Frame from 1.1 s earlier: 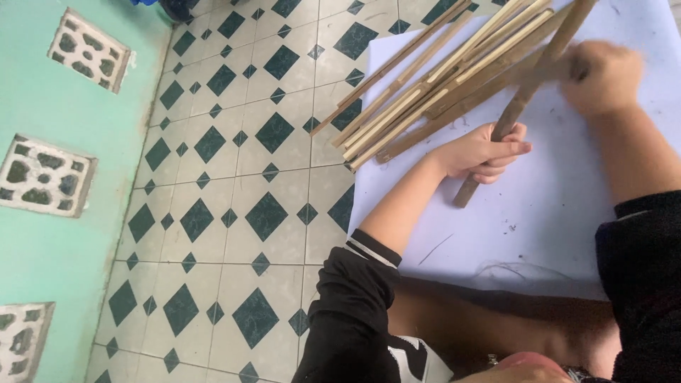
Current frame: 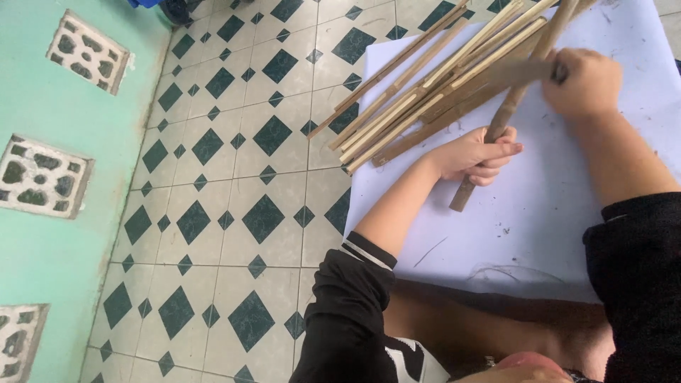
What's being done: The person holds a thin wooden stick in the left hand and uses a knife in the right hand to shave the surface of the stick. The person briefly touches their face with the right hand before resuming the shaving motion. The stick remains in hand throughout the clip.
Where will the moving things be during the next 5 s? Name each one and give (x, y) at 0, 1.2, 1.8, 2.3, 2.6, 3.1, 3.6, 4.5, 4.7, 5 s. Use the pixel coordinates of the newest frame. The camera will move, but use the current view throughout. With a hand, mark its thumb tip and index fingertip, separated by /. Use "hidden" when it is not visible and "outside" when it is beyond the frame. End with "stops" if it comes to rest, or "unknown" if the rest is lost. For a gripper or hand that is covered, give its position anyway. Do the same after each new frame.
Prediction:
dark-handled knife: (530, 71) (539, 62) (550, 47) (537, 74) (534, 78) (540, 80) (554, 57) (550, 54) (530, 73) (529, 83)
left hand: (522, 148)/(493, 150) (524, 149)/(496, 151) (521, 150)/(501, 155) (520, 135)/(490, 159) (520, 137)/(489, 161) (523, 144)/(492, 164) (524, 152)/(488, 161) (525, 166)/(489, 162) (526, 163)/(487, 159) (522, 167)/(487, 164)
right hand: (553, 64)/(562, 76) (558, 75)/(569, 72) (562, 62)/(577, 63) (549, 62)/(564, 80) (552, 81)/(550, 78) (554, 81)/(555, 80) (566, 52)/(581, 71) (565, 47)/(579, 70) (551, 80)/(539, 63) (544, 77)/(542, 76)

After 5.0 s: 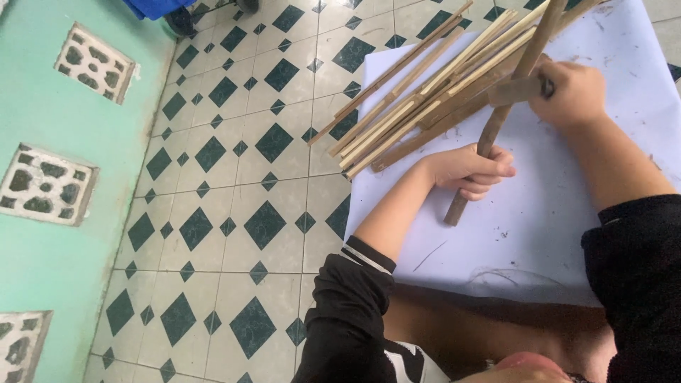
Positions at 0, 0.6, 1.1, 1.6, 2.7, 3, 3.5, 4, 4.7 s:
round brown bamboo stick: (500, 113) (495, 107) (497, 106) (497, 101) (483, 98) (485, 96) (489, 96) (486, 92) (497, 96)
dark-handled knife: (524, 90) (528, 62) (536, 43) (489, 88) (481, 87) (473, 98) (491, 84) (503, 72) (520, 56)
left hand: (515, 171)/(482, 168) (518, 157)/(482, 163) (514, 148)/(494, 156) (511, 146)/(492, 153) (500, 138)/(477, 144) (498, 135)/(482, 140) stops
right hand: (538, 84)/(536, 83) (537, 78)/(546, 84) (546, 64)/(556, 77) (525, 97)/(526, 110) (522, 102)/(522, 114) (513, 108)/(512, 116) (525, 102)/(521, 108) (532, 86)/(527, 96) (549, 70)/(556, 87)

